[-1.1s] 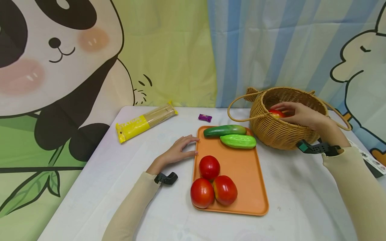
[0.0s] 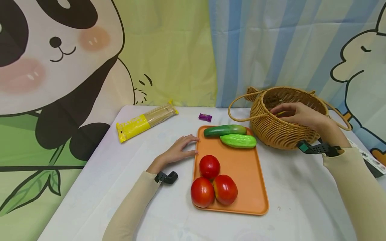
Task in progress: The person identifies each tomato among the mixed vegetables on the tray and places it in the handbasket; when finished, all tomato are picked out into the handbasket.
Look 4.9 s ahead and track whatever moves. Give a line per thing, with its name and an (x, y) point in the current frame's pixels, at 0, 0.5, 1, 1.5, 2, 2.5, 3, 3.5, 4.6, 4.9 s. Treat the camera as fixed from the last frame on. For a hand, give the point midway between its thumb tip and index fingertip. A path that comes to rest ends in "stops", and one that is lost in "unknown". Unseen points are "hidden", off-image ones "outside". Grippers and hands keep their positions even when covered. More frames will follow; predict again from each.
right hand: (274, 116) (275, 115) (279, 108) (283, 105) (276, 112) (263, 128) (253, 142) (243, 156) (230, 184) (227, 188)

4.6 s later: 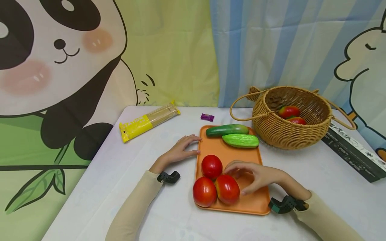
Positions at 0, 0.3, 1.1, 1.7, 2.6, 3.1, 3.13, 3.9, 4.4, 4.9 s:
large red tomato with yellow top: (227, 189) (228, 190) (233, 197) (236, 201) (244, 197) (249, 188) (249, 188) (268, 169) (276, 154) (284, 137)
right hand: (232, 184) (229, 188) (231, 201) (232, 208) (241, 204) (245, 195) (246, 194) (264, 174) (271, 159) (280, 141)

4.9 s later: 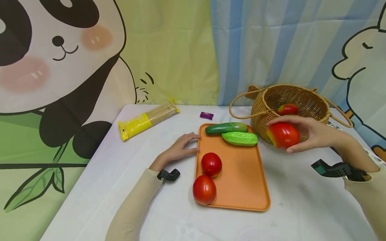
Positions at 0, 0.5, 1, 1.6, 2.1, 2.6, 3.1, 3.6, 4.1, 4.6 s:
large red tomato with yellow top: (283, 135) (292, 117) (293, 105) (288, 106) (284, 112) (285, 114) hidden hidden hidden hidden
right hand: (279, 138) (288, 118) (288, 102) (283, 102) (278, 114) (278, 116) (277, 116) (280, 111) stops

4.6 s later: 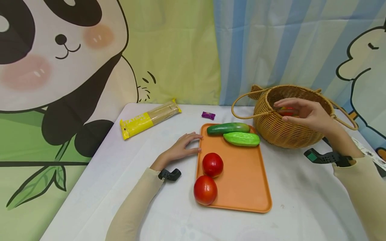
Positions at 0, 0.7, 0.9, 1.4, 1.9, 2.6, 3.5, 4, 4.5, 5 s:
round deep red tomato: (212, 165) (212, 165) (212, 165) (212, 165) (212, 165) (212, 165) (217, 167) (222, 168) (226, 169) (235, 166)
right hand: (282, 113) (275, 120) (269, 122) (251, 130) (233, 140) (219, 160) (212, 171) (217, 172) (222, 172) (230, 170)

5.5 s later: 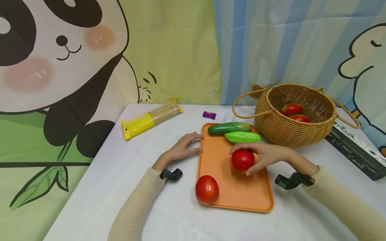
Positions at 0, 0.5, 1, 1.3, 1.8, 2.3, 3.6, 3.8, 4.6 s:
round deep red tomato: (242, 160) (246, 150) (255, 137) (263, 132) (276, 119) (285, 108) (288, 106) (286, 108) (284, 110)
right hand: (238, 164) (241, 154) (250, 141) (258, 135) (271, 121) (280, 106) (283, 103) (280, 107) (278, 112)

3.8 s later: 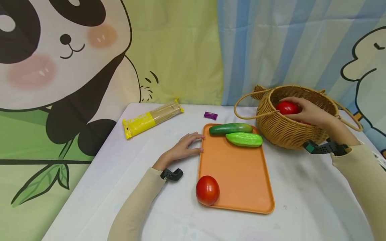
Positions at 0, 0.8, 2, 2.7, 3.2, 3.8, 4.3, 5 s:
right hand: (282, 108) (280, 113) (288, 101) (281, 107) (272, 116) (254, 132) (239, 150) (222, 180)

